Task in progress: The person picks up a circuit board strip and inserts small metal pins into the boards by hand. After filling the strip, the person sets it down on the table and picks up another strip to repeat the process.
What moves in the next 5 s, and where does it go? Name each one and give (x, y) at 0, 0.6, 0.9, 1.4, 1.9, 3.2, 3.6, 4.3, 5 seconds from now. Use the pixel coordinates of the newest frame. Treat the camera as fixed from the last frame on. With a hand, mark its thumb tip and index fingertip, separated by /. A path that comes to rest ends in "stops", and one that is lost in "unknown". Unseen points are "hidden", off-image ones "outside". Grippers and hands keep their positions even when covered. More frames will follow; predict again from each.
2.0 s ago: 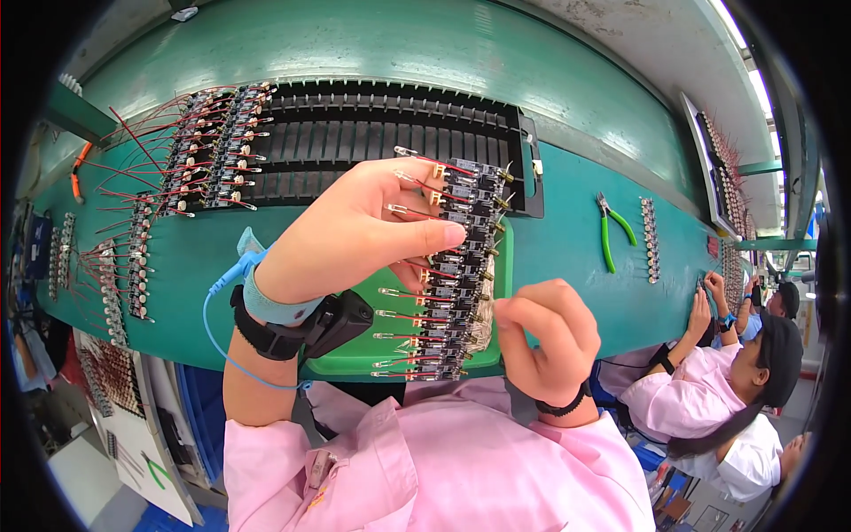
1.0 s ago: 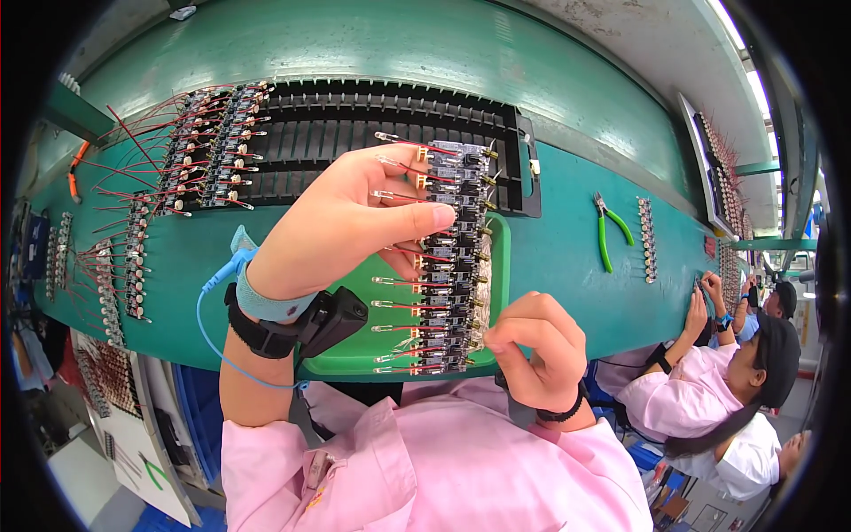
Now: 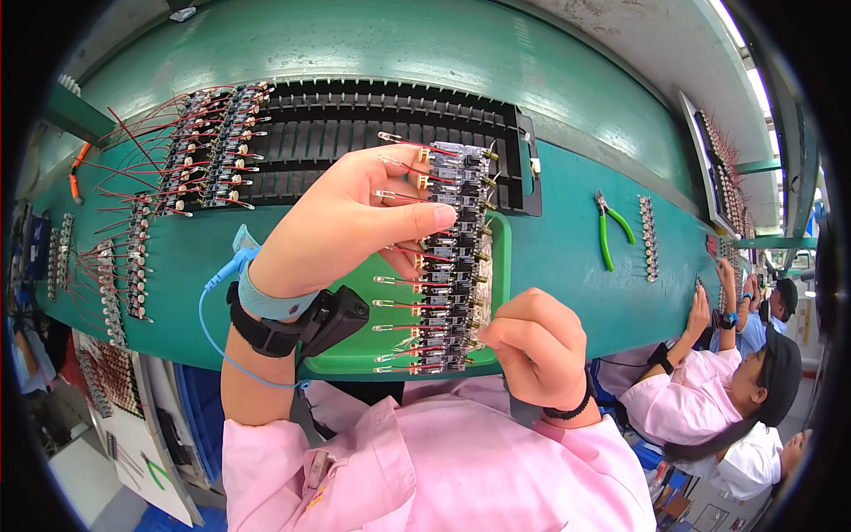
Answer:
black circuit board strip with red wires: (452, 259) (457, 263) (451, 260) (449, 255) (448, 256) (387, 216) (393, 214) (397, 215) (389, 212)
green plastic tray of pins: (388, 299) (388, 299) (388, 299) (388, 299) (388, 299) (388, 299) (394, 297) (396, 294) (405, 293)
small metal pin: hidden hidden (496, 331) (478, 347) (476, 348) hidden hidden hidden hidden
left hand: (456, 208)/(457, 190) (461, 212)/(467, 191) (458, 210)/(462, 187) (448, 206)/(452, 187) (452, 204)/(455, 185) (365, 140)/(384, 114) (365, 136)/(374, 124) (371, 142)/(382, 122) (364, 133)/(368, 126)
right hand: (489, 335)/(492, 332) (491, 322)/(493, 320) (504, 329)/(511, 328) (493, 348)/(493, 347) (492, 350)/(492, 349) (428, 347)/(420, 324) (361, 382)/(334, 328) (368, 402)/(339, 347) (482, 370)/(484, 368)

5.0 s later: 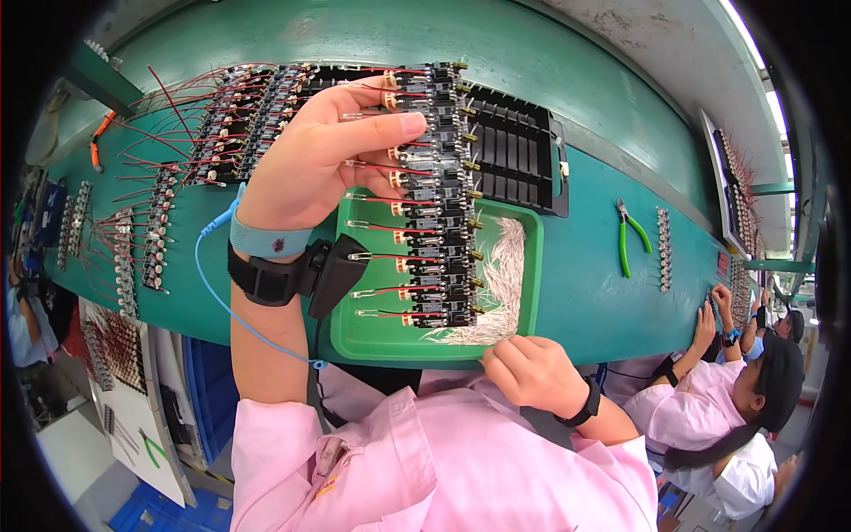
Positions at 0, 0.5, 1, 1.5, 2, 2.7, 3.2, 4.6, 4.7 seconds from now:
black circuit board strip with red wires: (435, 196) (387, 183) (351, 176) (378, 179) (431, 205) (468, 225) (465, 218) stops
green plastic tray of pins: (436, 279) (470, 270) (487, 258) (450, 293) (434, 277) stops
small metal pin: hidden hidden hidden hidden hidden (492, 310) (512, 323) stops
left hand: (419, 117)/(419, 111) (360, 95)/(377, 85) (332, 84)/(361, 58) (351, 84)/(373, 70) (424, 125)/(434, 109) (480, 172)/(478, 152) (469, 159)/(462, 145) (473, 155)/(471, 141) (472, 154)/(470, 141)
right hand: (501, 364)/(503, 362) (507, 366)/(512, 369) (512, 363)/(520, 364) (495, 372)/(504, 378) (498, 347)/(500, 338) (514, 325)/(508, 319) (522, 326)/(529, 320) (513, 329)/(520, 323) (513, 327)/(520, 321)

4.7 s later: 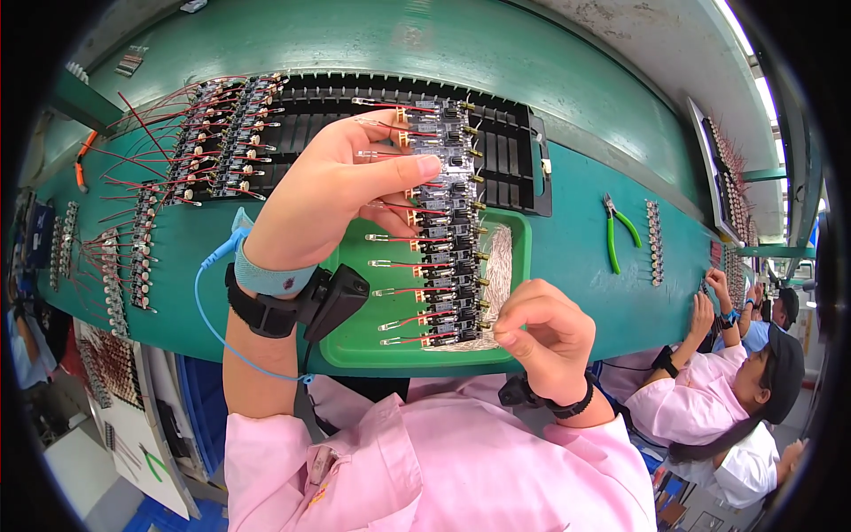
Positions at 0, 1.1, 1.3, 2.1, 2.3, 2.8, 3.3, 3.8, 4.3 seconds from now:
black circuit board strip with red wires: (445, 223) (426, 196) (421, 185) (741, 242) (713, 245) (688, 240) (686, 254) stops
left hand: (440, 162)/(441, 147) (410, 133)/(414, 121) (405, 126)/(410, 114) (378, 116)/(408, 121) (370, 114)/(401, 120) (361, 110)/(390, 115) (375, 108)/(399, 111) (371, 101)/(382, 97) (385, 114)/(394, 119)
right hand: (494, 336)/(501, 329) (503, 306)/(496, 301) (487, 288)/(478, 288) (678, 270)/(674, 271) (678, 273)/(674, 275) (671, 275)/(668, 276) (678, 284)/(672, 279) (706, 275)/(703, 254) (590, 220)/(576, 205)

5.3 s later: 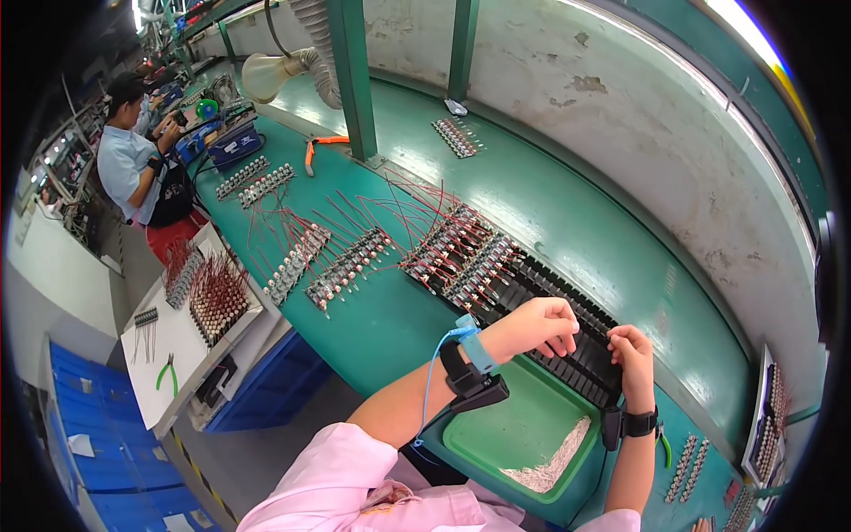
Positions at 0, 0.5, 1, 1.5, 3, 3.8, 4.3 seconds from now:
black circuit board strip with red wires: (456, 137) (456, 137) (456, 137) (456, 137) (502, 165) (611, 229) (584, 399)
left hand: (578, 325)/(572, 331) (579, 325)/(575, 331) (584, 322)/(580, 329) (584, 325)/(580, 332) (548, 299)/(549, 307) (546, 300)/(553, 308) (587, 349)/(601, 366)
right hand: (615, 336)/(610, 334) (617, 337)/(614, 334) (615, 336)/(617, 335) (628, 334)/(630, 330) (517, 193)/(519, 190) (654, 240)/(652, 238) (641, 376)/(642, 366)

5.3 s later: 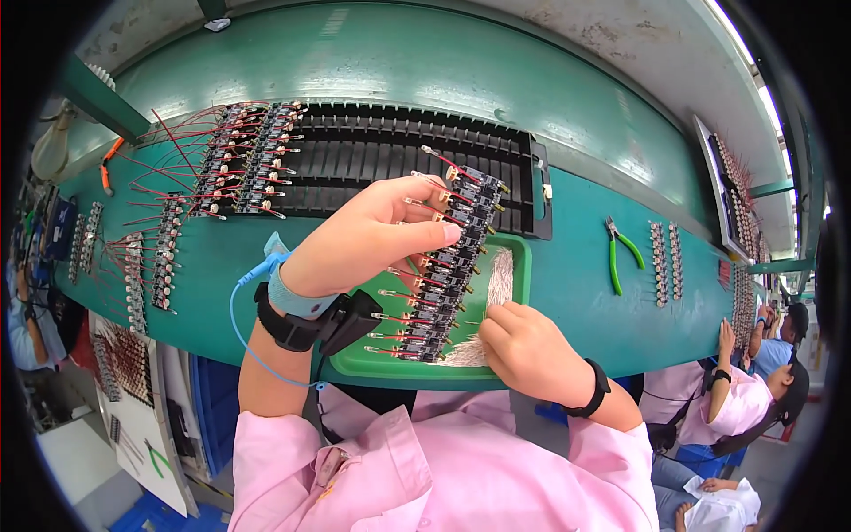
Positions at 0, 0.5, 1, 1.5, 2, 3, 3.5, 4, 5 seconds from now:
black circuit board strip with red wires: (449, 266) (462, 282) (453, 270) (452, 272) (456, 280) (463, 302) stops
small metal pin: hidden hidden hidden (473, 324) (496, 310) (527, 246) stops
left hand: (459, 227)/(462, 213) (470, 250)/(480, 232) (457, 241)/(466, 208) (460, 246)/(469, 215) (467, 251)/(474, 235) (467, 286)/(481, 247) (466, 283)/(482, 249) stops
right hand: (493, 345)/(497, 341) (511, 326)/(515, 324) (486, 349)/(487, 342) (494, 348)/(493, 346) (511, 315)/(512, 313) (532, 255)/(539, 246) stops

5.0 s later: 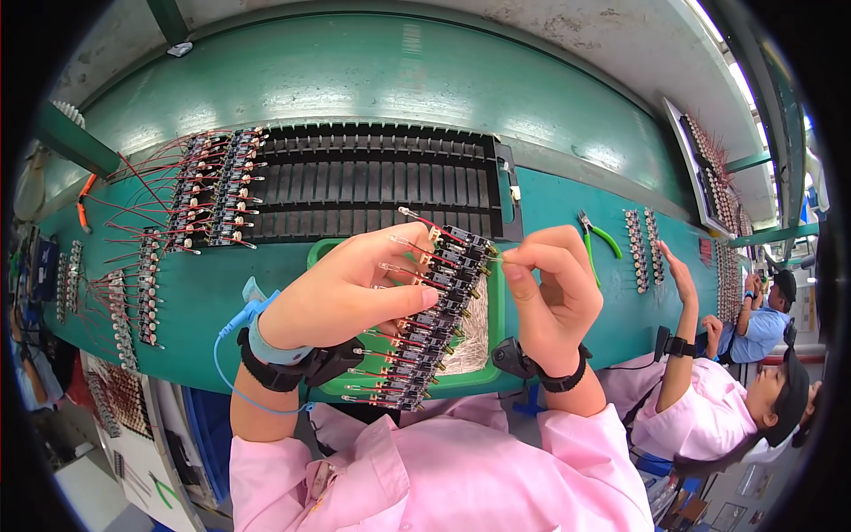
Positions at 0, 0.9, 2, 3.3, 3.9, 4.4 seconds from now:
black circuit board strip with red wires: (433, 318) (434, 319) (435, 321) (428, 292) (438, 306) (439, 309)
small metal pin: hidden hidden hidden (451, 353) (498, 298) (482, 282)
left hand: (436, 297)/(449, 268) (436, 296)/(445, 264) (437, 297)/(451, 261) (428, 256)/(429, 232) (439, 272)/(437, 251) (444, 279)/(447, 254)
right hand: (505, 267)/(509, 255) (503, 282)/(509, 276) (502, 284)/(507, 278) (472, 359)/(468, 357) (504, 306)/(509, 297) (491, 292)/(496, 283)

